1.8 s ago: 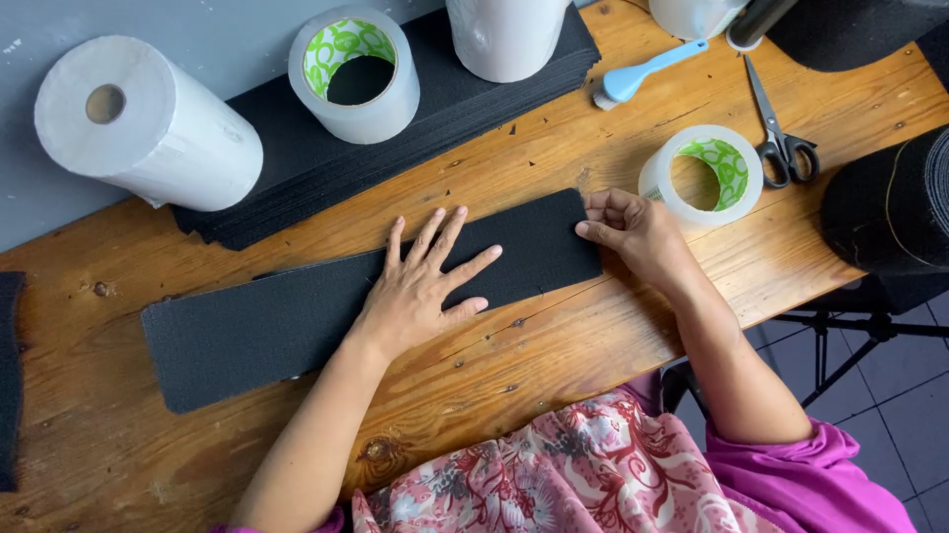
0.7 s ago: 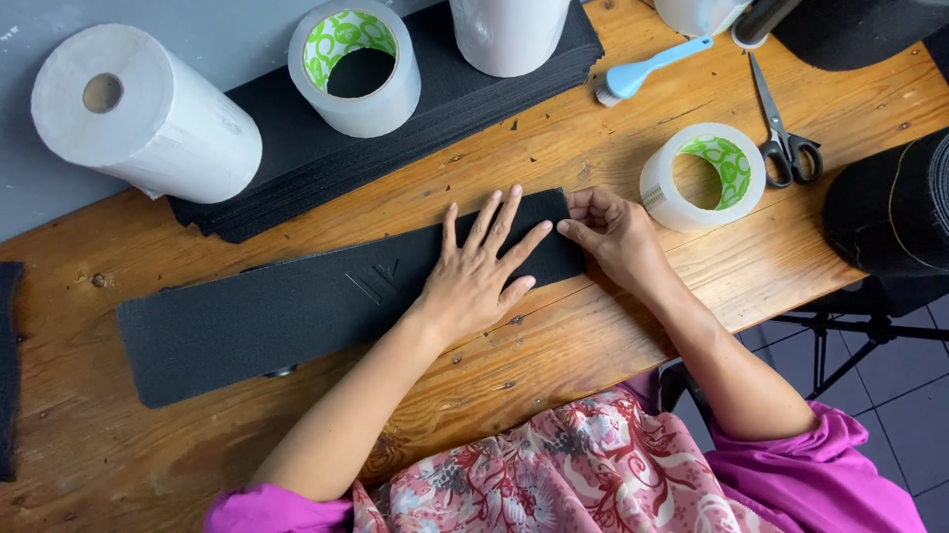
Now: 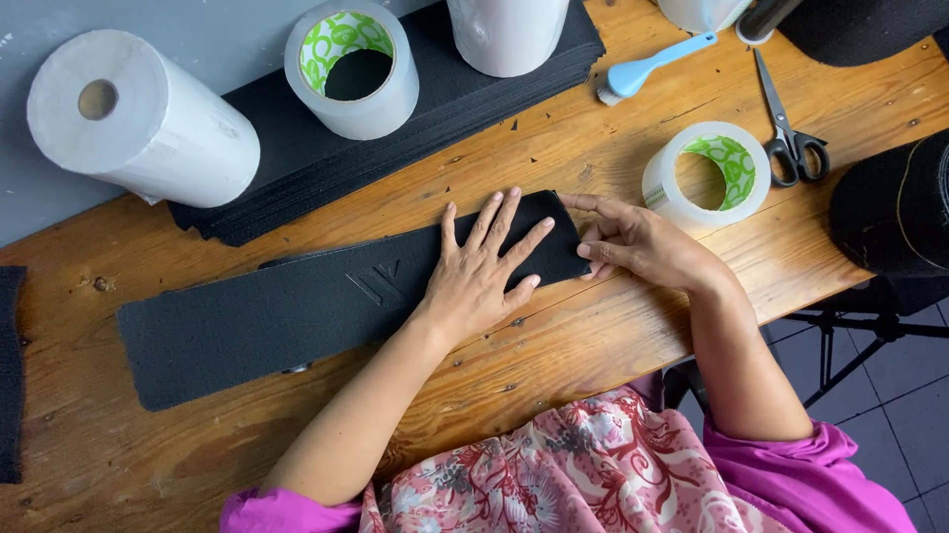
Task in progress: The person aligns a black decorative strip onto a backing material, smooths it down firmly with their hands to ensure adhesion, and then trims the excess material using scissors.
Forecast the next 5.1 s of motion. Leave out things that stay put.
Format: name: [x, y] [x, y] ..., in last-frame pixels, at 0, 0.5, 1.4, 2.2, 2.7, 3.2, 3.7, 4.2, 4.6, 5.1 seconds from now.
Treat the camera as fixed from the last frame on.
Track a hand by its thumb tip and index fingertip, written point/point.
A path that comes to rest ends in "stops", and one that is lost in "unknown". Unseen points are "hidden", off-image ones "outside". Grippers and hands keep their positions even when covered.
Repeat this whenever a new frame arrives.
black strip with embossed logo: [353, 301] [357, 308] [354, 301] [353, 296] [354, 293] [355, 294] [355, 293] [357, 293] [381, 296] [383, 297]
left hand: [534, 280]/[552, 219] [531, 276]/[549, 217] [529, 278]/[551, 218] [527, 277]/[552, 216] [527, 277]/[559, 224] [527, 277]/[559, 226] [529, 276]/[560, 224] [530, 276]/[561, 223] [552, 261]/[577, 207] unknown
right hand: [582, 254]/[558, 201] [573, 250]/[558, 205] [575, 251]/[578, 223] [584, 251]/[594, 237] [588, 250]/[590, 233] [581, 256]/[587, 233] [581, 256]/[586, 233] [580, 257]/[582, 235] [602, 234]/[609, 216] [609, 234]/[607, 220]

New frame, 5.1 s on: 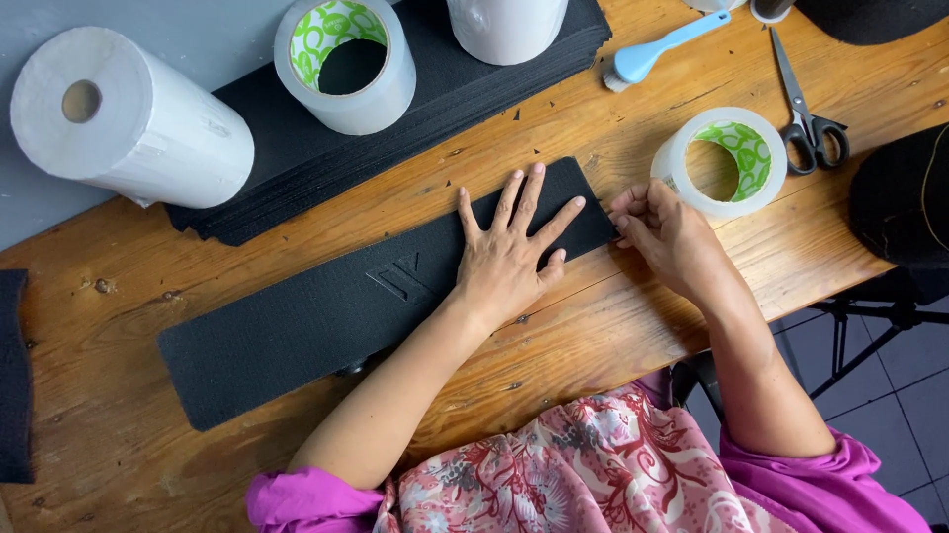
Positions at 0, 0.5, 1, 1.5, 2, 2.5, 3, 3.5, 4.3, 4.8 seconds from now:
right hand: [616, 226]/[614, 211] [610, 222]/[601, 184] [613, 227]/[598, 176] [621, 228]/[598, 168] [618, 226]/[600, 163] [616, 236]/[615, 198] [629, 264]/[622, 241] [626, 264]/[618, 242] [626, 259]/[618, 243] [627, 251]/[629, 233]

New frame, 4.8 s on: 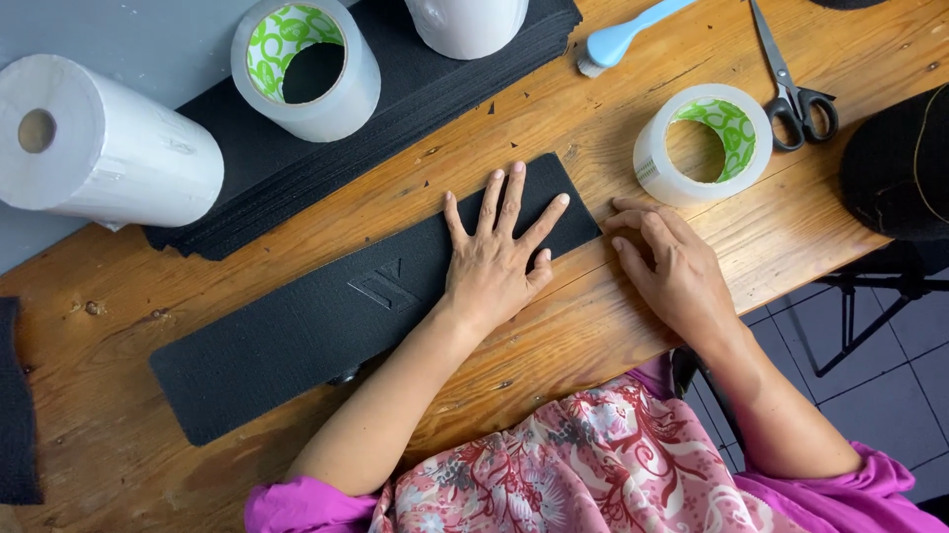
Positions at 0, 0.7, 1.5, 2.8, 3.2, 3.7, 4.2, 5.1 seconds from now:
right hand: [609, 240]/[610, 221] [593, 240]/[599, 234] [587, 200]/[576, 191] [637, 218]/[619, 204] [633, 215]/[615, 207] [603, 234]/[578, 219] [607, 237]/[578, 218] [592, 255]/[586, 234]

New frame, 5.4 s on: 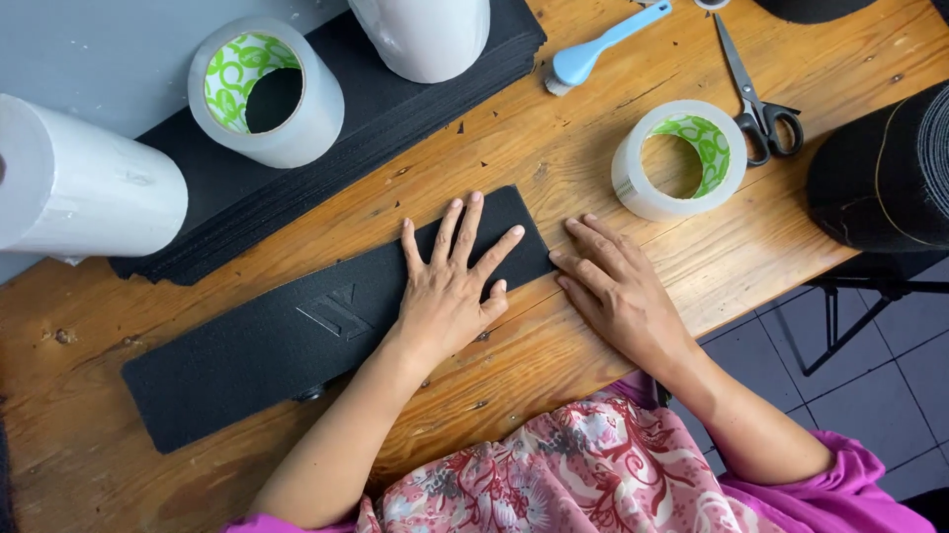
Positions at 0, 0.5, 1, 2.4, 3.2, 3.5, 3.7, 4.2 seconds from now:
left hand: [497, 288]/[520, 227] [496, 286]/[520, 227] [497, 290]/[517, 229] [499, 287]/[479, 200] [355, 400]/[304, 295] [331, 375]/[271, 293] [297, 373]/[245, 303] [237, 378]/[225, 336]
right hand: [558, 277]/[550, 255] [556, 276]/[558, 250] [540, 279]/[527, 239] [489, 289]/[480, 229] [497, 293]/[476, 231] stops

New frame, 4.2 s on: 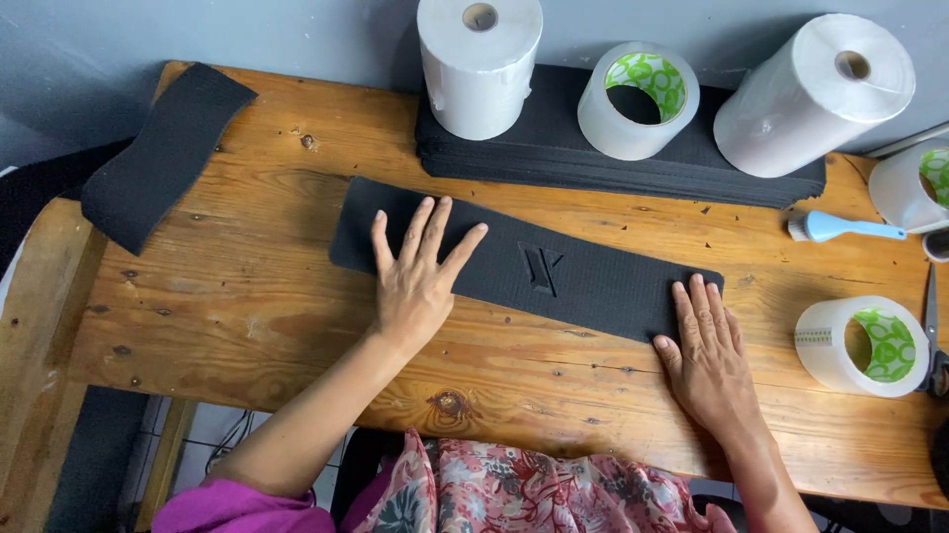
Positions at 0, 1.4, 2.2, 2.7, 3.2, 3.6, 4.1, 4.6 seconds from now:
black backing strip: hidden [428, 188] [385, 185] [318, 261] [308, 248] [316, 234] [306, 214] [306, 214]
left hand: [438, 263]/[481, 228] [381, 267]/[365, 239] [369, 273]/[343, 183] [312, 221]/[344, 208] [310, 230]/[319, 205] [334, 245]/[297, 194] [332, 248]/[369, 209] [365, 287]/[381, 234]

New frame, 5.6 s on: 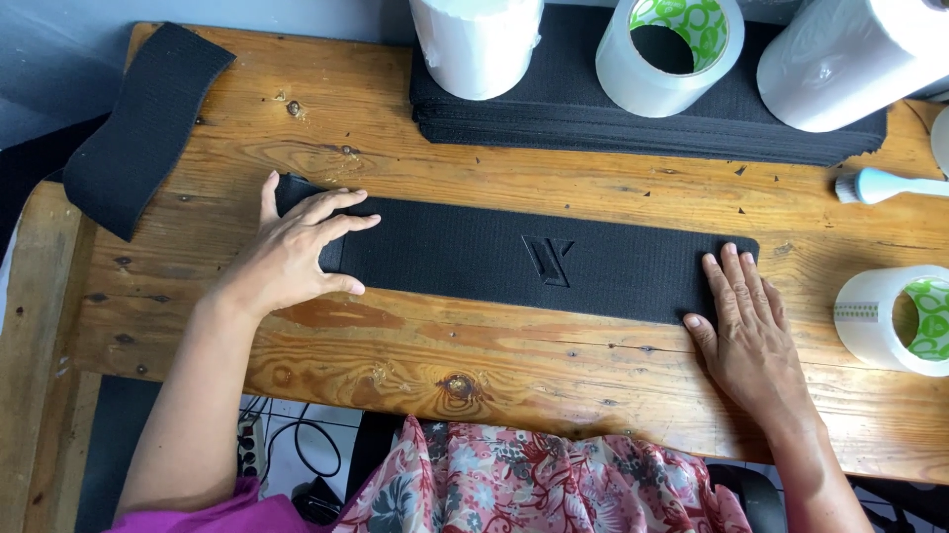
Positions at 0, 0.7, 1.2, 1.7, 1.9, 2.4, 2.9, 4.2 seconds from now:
black strip with embossed logo: [543, 261] [551, 261] [596, 258] [585, 256] [595, 257] [590, 258] [578, 255] [587, 259]
black backing strip: [297, 195] [314, 201] [366, 209] [399, 232] [399, 232] hidden hidden hidden
left hand: [358, 292]/[374, 220] [368, 292]/[388, 223] [415, 298]/[434, 227] [458, 274]/[531, 224] [525, 276]/[551, 250] [672, 307]/[709, 259] [681, 325]/[737, 269] [722, 321]/[769, 273]
right hand: [689, 320]/[709, 259] [703, 313]/[722, 259] [750, 307]/[771, 250] [742, 307]/[761, 251] [742, 307]/[759, 250] [741, 308]/[756, 250] [743, 307]/[756, 249] [924, 352]/outside

